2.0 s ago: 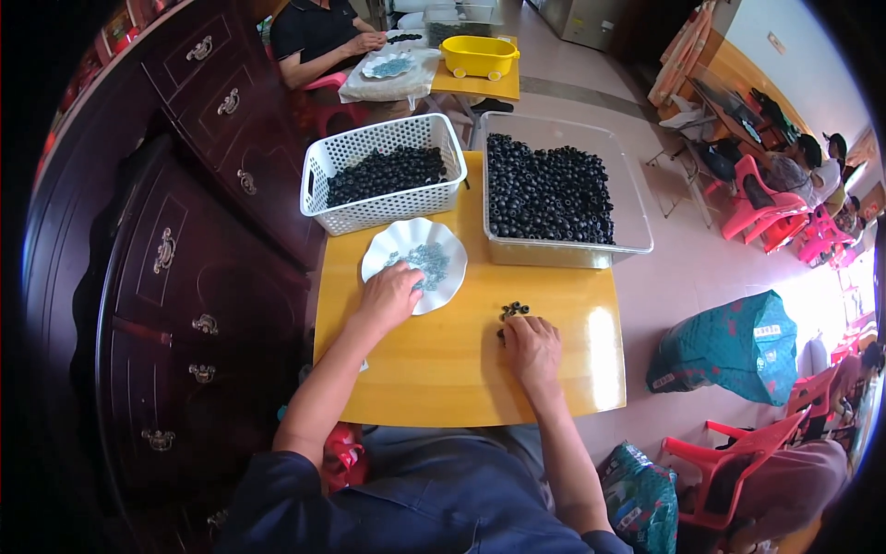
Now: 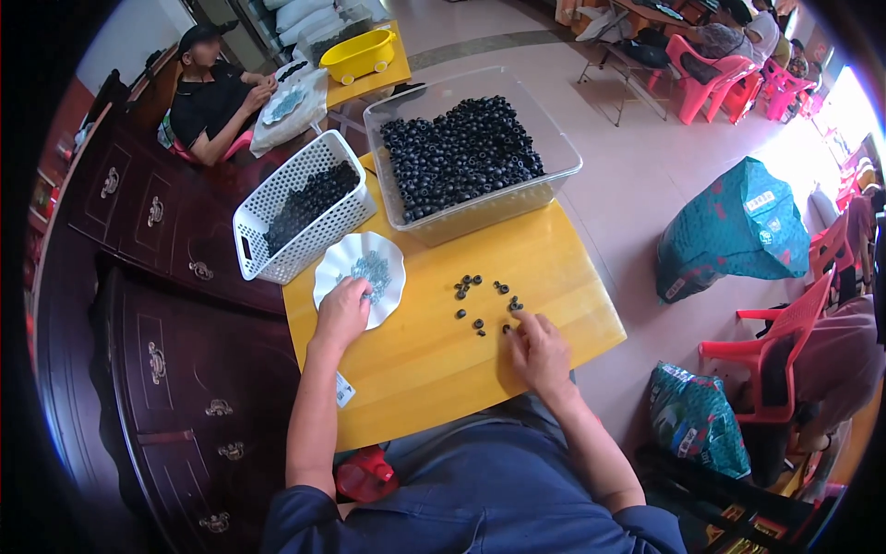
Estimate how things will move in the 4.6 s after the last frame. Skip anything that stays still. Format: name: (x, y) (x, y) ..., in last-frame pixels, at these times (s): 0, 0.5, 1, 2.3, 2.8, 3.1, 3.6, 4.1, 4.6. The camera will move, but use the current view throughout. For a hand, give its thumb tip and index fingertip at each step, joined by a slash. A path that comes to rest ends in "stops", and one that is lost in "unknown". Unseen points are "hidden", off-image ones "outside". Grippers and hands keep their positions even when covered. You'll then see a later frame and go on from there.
pinch of small translucent blue pieces: hidden hidden hidden hidden hidden hidden (363, 288) (361, 282) (477, 295)
left hand: (365, 299)/(366, 292) (367, 297)/(371, 291) (424, 299)/(426, 293) (335, 381)/(332, 376) (351, 309)/(336, 288) (375, 301)/(354, 277) (369, 293)/(362, 282) (368, 286)/(366, 276) (478, 301)/(479, 294)
right hand: (515, 336)/(518, 319) (520, 313)/(518, 303) (531, 319)/(530, 311) (540, 321)/(538, 316) (540, 320)/(538, 314) (534, 325)/(532, 319) (529, 326)/(528, 321) stops

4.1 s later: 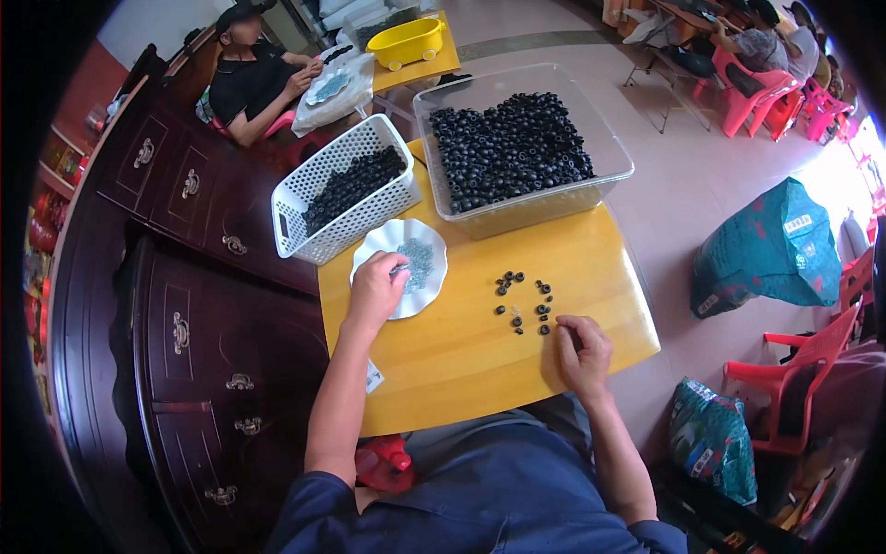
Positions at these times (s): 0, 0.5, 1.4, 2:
pinch of small translucent blue pieces: (400, 269) (518, 293) (520, 301) (520, 301)
left hand: (407, 273)/(405, 264) (518, 299)/(519, 292) (447, 274)/(448, 268) (417, 292)/(422, 283)

